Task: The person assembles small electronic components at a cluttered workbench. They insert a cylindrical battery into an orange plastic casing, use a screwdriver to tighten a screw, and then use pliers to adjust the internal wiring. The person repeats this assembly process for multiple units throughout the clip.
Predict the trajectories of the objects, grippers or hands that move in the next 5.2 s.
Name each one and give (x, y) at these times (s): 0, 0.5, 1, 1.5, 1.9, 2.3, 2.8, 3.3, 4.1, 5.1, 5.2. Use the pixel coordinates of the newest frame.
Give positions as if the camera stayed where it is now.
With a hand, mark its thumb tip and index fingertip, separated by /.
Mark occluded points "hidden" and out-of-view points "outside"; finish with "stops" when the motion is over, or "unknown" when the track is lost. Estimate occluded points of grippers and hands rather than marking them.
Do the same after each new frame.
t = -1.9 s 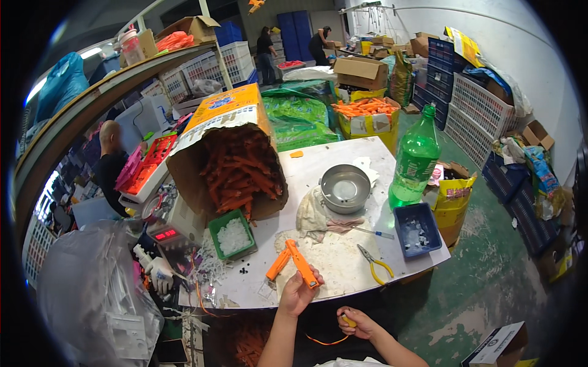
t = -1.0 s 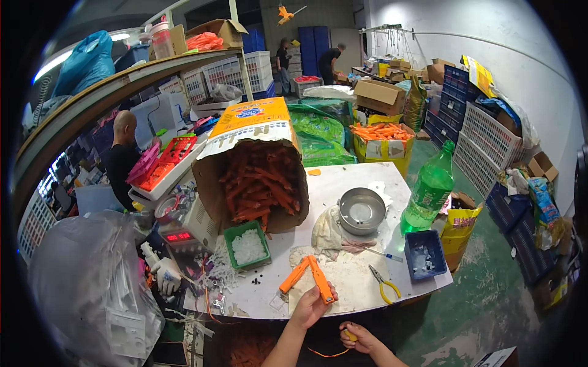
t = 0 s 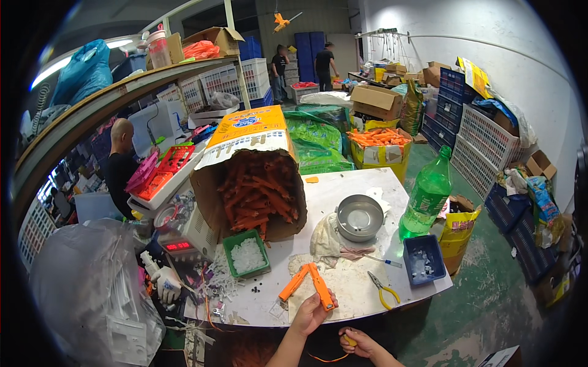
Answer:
orange plastic casing: (321, 287) (321, 286) (332, 284) (333, 292) (329, 295) (331, 291) (329, 290) (348, 275) (371, 246) (373, 257) (357, 276)
yellow wired test plug: (352, 340) (354, 339) (357, 319) (352, 317) (350, 319) (352, 316) (350, 316) (363, 302) (380, 274) (382, 296) (369, 312)
left hand: (315, 294)/(330, 293) (320, 295)/(331, 291) (342, 296)/(342, 290) (343, 302)/(340, 299) (338, 304)/(336, 302) (339, 301)/(337, 300) (338, 298)/(337, 297) (338, 294)/(334, 286) (332, 295)/(333, 292) (341, 292)/(340, 285) (335, 299)/(330, 282)

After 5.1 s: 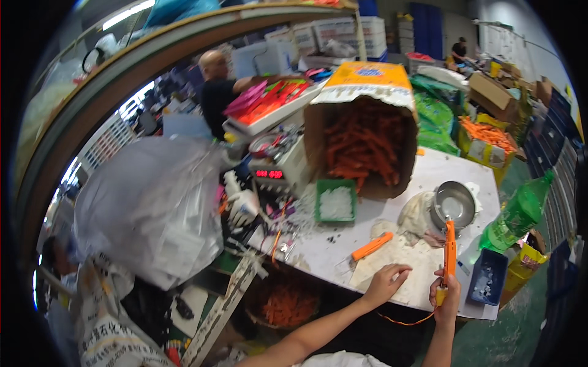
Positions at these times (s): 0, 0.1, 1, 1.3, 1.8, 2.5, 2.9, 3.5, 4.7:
orange plastic casing: (450, 252) (429, 264) hidden hidden hidden hidden hidden hidden hidden
orange plastic casing: (372, 246) (372, 246) (373, 244) (375, 252) (399, 259) (405, 267) (403, 275) (399, 277) (447, 239)
yellow wired test plug: (440, 295) (422, 306) (395, 332) (417, 326) (410, 297) (406, 301) (407, 306) (405, 306) (443, 269)
left hand: (406, 274)/(408, 267) (399, 279)/(401, 260) (365, 257)/(365, 247) (369, 257)/(365, 246) (398, 270)/(401, 264) (408, 279)/(405, 263) (405, 268)/(407, 263) (401, 270)/(402, 265) (400, 277)/(401, 273)
right hand: (452, 273)/(436, 274) (428, 288)/(417, 288) (379, 327)/(388, 328) (399, 320)/(409, 322) (392, 293)/(409, 290) (396, 294)/(407, 295) (399, 298)/(410, 301) (393, 299)/(405, 300) (440, 256)/(444, 264)

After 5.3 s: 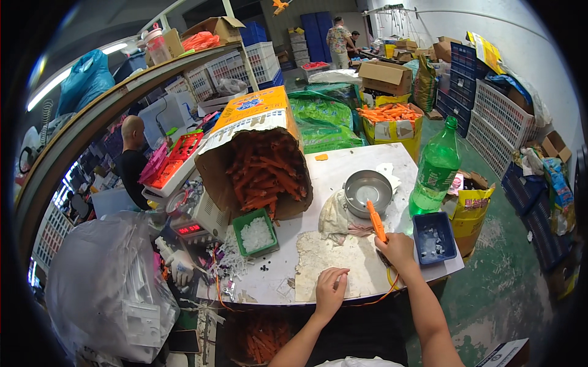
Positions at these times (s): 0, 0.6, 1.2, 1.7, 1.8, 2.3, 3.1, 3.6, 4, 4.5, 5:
orange plastic casing: (377, 222) (348, 281) (262, 339) hidden hidden hidden hidden hidden hidden hidden hidden
yellow wired test plug: (385, 250) (374, 301) (346, 340) (355, 333) (363, 331) (366, 324) (370, 321) (367, 331) (363, 329) (362, 321) (362, 319)
left hand: (345, 275)/(347, 272) (337, 300)/(326, 274) (266, 342)/(250, 332) (285, 236)/(285, 225) (275, 200)/(273, 189) (262, 193)/(259, 189) (342, 298)/(343, 277) (353, 313)/(351, 287) (349, 309)/(345, 285) (353, 305)/(340, 286) (354, 304)/(340, 286)
right hand: (377, 240)/(385, 244) (353, 304)/(354, 294) (334, 346)/(339, 337) (343, 336)/(347, 331) (350, 333)/(354, 328) (352, 325)/(356, 321) (353, 321)/(350, 319) (359, 321)/(351, 328) (358, 316)/(354, 324) (346, 320)/(359, 314) (346, 318)/(359, 312)

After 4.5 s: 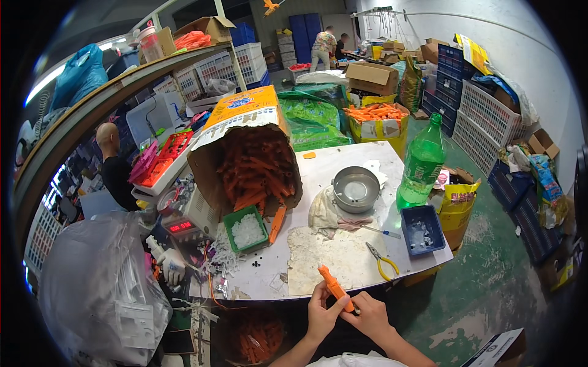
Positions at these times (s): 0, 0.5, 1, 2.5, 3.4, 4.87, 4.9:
yellow wired test plug: (356, 312) (357, 310) (355, 309) (358, 305) (398, 309) stops
blue-handled screwdriver: (383, 231) (383, 231) (383, 231) (383, 231) (383, 231) (374, 274) (374, 275)
left hand: (346, 297)/(333, 279) (347, 295)/(332, 279) (347, 295)/(332, 280) (350, 292)/(336, 274) (337, 289)/(336, 277) (345, 301)/(348, 286) (346, 301)/(348, 287)
right hand: (340, 312)/(353, 305) (340, 310)/(352, 304) (341, 308)/(351, 304) (346, 304)/(353, 299) (400, 287)/(402, 283) (378, 281)/(375, 282) (378, 282)/(376, 279)

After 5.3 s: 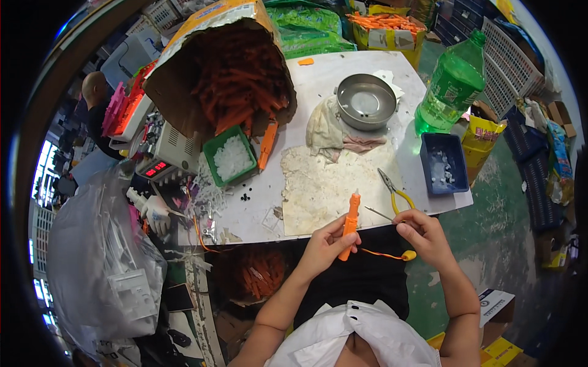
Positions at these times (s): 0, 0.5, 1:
blue-handled screwdriver: (390, 219) (386, 223) (384, 230)
left hand: (355, 236)/(357, 216) (355, 244)/(359, 224) (354, 246)/(355, 228)
right hand: (399, 225)/(396, 226) (397, 225)/(390, 231) (393, 238)/(391, 229)

